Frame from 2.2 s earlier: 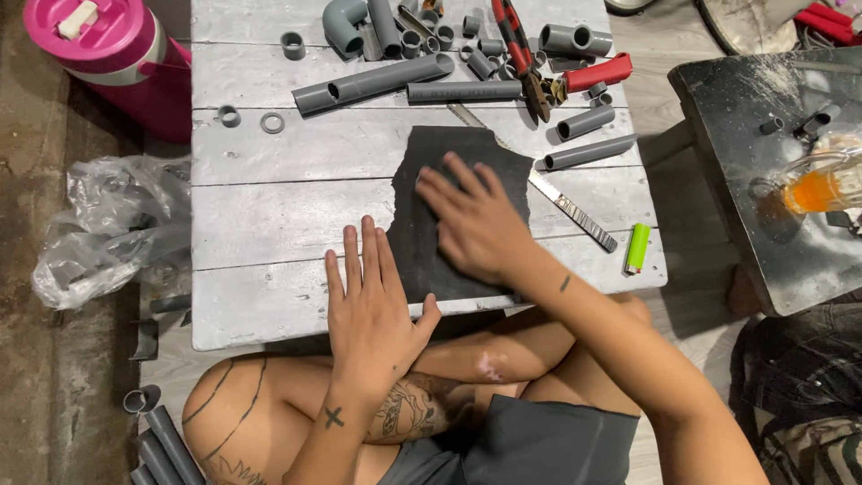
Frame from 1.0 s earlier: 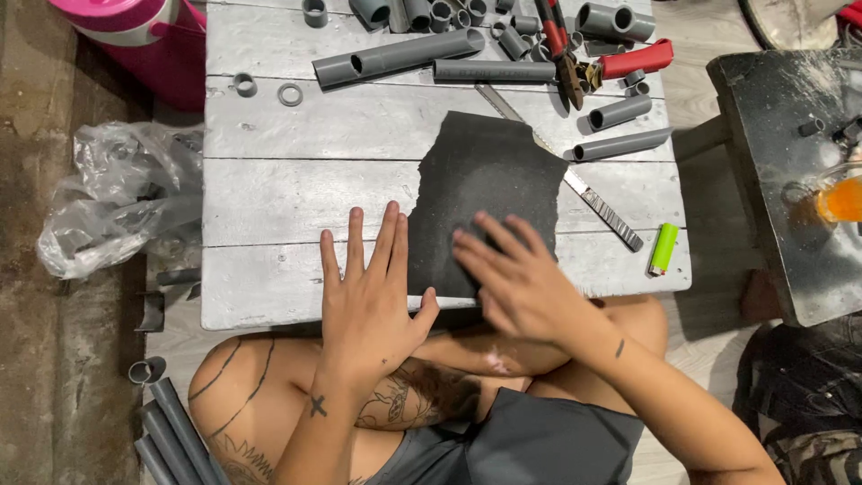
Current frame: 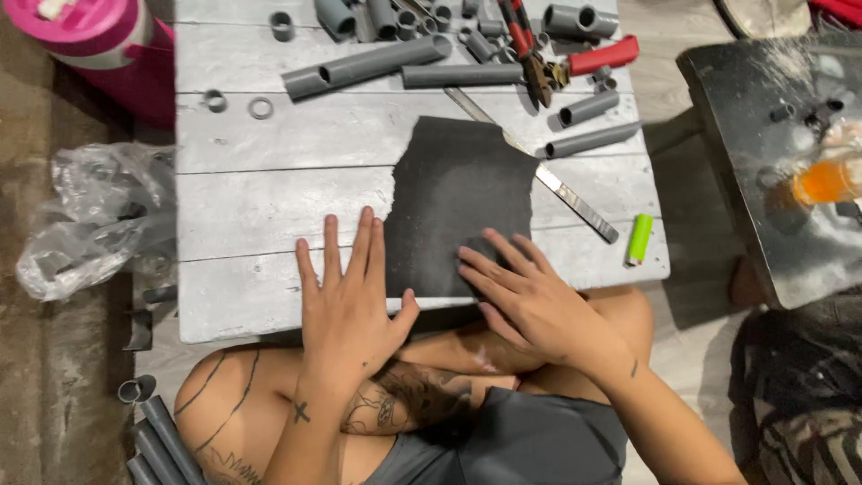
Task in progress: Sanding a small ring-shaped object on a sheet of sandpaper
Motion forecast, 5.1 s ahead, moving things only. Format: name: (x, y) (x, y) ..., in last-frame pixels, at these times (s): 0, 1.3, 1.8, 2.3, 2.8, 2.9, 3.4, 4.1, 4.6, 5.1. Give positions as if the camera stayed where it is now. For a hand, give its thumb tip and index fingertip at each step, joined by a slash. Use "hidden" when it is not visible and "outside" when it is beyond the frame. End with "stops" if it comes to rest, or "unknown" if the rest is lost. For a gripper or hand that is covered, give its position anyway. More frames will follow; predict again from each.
left hand: (408, 295)/(376, 222) (407, 293)/(387, 223) (412, 286)/(387, 221) (426, 284)/(389, 224) (429, 285)/(387, 223) (429, 286)/(387, 224) (427, 284)/(393, 221) stops
right hand: (482, 306)/(459, 268) (452, 259)/(438, 252) (473, 284)/(467, 282) (500, 274)/(497, 277) (506, 240)/(495, 238) (495, 273)/(495, 277) (506, 238)/(494, 230) (509, 218)/(491, 211) (496, 226)/(472, 222) (480, 273)/(461, 250)

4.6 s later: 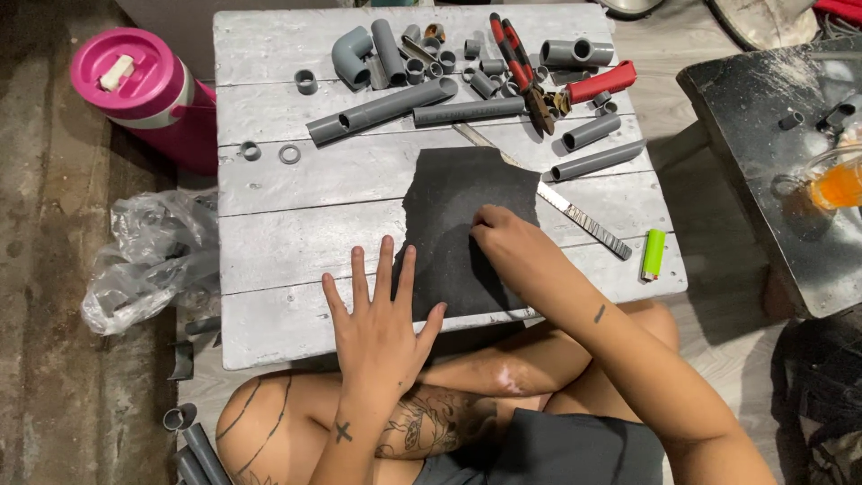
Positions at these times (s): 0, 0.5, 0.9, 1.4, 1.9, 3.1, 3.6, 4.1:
small thin gray plastic ring: hidden hidden hidden hidden (474, 247) hidden (480, 271) hidden
right hand: (507, 247)/(484, 245) (493, 293)/(473, 272) (502, 262)/(486, 247) (476, 233)/(470, 233) (461, 309)/(477, 243) (424, 287)/(456, 217) (496, 297)/(480, 288) (484, 273)/(484, 283)

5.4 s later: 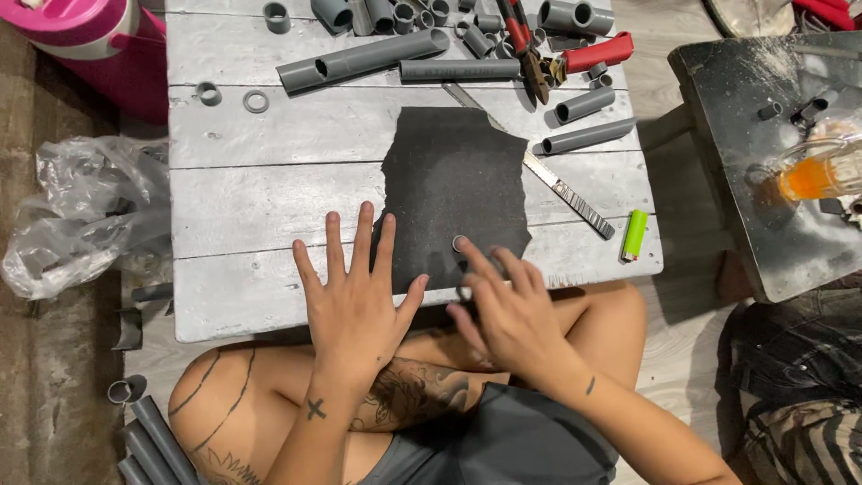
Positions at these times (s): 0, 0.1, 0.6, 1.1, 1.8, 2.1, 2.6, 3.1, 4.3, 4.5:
small thin gray plastic ring: (459, 242) (460, 242) (464, 229) (462, 224) (460, 218) (463, 232) hidden hidden hidden hidden
right hand: (452, 301)/(467, 284) (442, 318)/(463, 295) (428, 302)/(453, 266) (431, 295)/(446, 257) (466, 236)/(453, 230) (477, 250)/(462, 247) (495, 256)/(477, 245) (508, 251)/(490, 248) (443, 255)/(434, 253) (466, 196)/(462, 192)

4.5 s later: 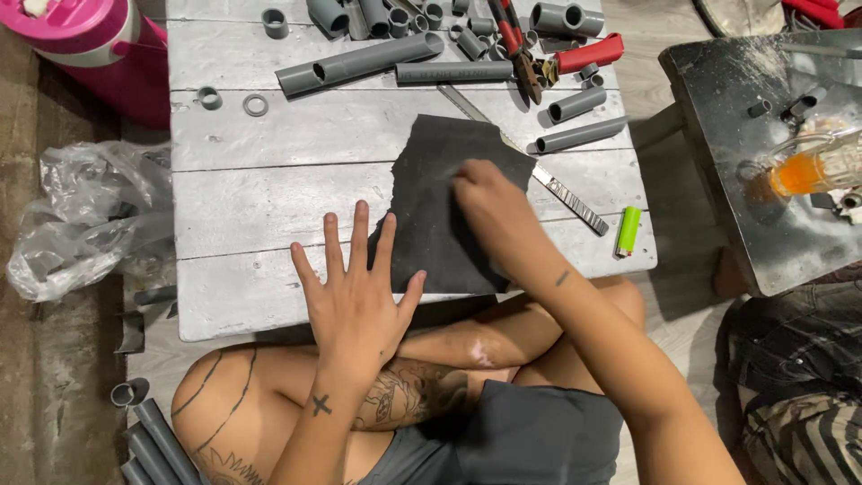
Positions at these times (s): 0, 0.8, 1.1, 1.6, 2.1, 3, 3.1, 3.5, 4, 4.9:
right hand: (461, 192)/(457, 189) (497, 239)/(486, 234) (420, 229)/(419, 236) (437, 265)/(435, 271) (481, 253)/(475, 254) (432, 204)/(430, 211) (461, 184)/(457, 190) (425, 239)/(422, 245) (439, 260)/(438, 269) (490, 216)/(480, 214)

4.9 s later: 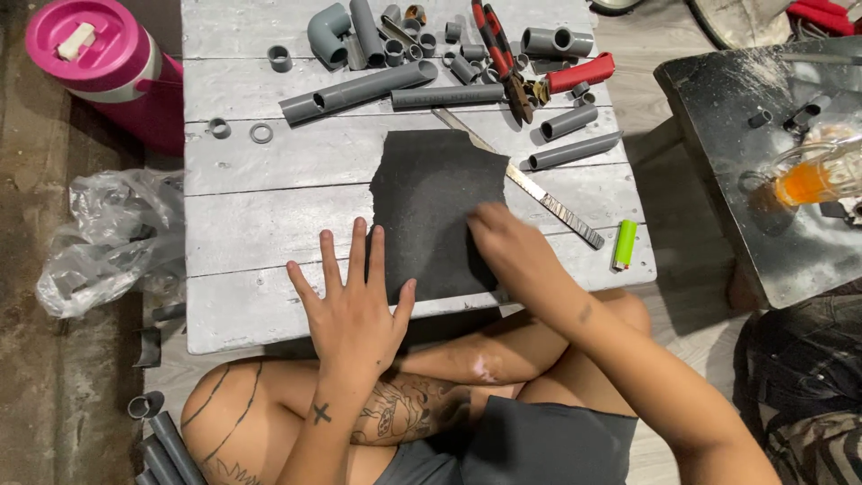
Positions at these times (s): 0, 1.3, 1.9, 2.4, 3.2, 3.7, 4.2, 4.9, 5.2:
right hand: (484, 231)/(475, 229) (454, 281)/(449, 290) (432, 274)/(428, 279) (462, 278)/(457, 283) (423, 212)/(419, 221) (413, 215)/(412, 222) (408, 253)/(404, 259) (416, 222)/(413, 231) (492, 240)/(487, 242)

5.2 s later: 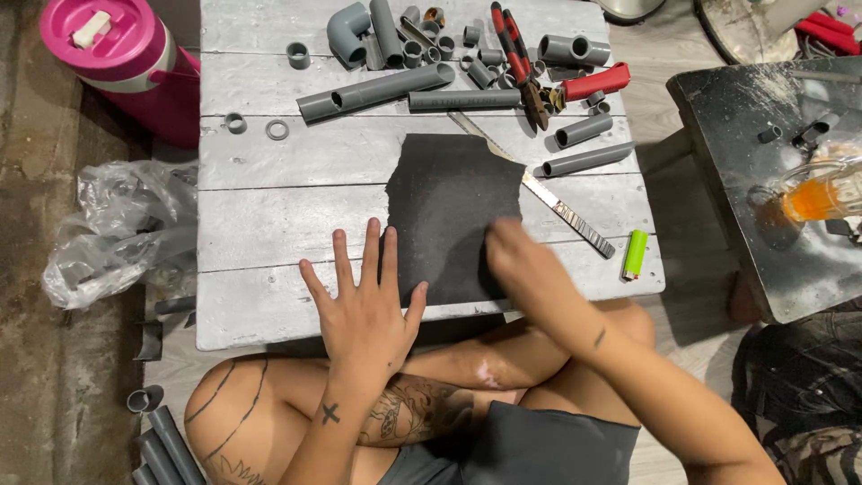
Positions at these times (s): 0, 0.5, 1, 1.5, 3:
right hand: (503, 245)/(498, 247) (495, 202)/(490, 204) (451, 199)/(448, 203) (428, 226)/(421, 230) (463, 218)/(465, 226)

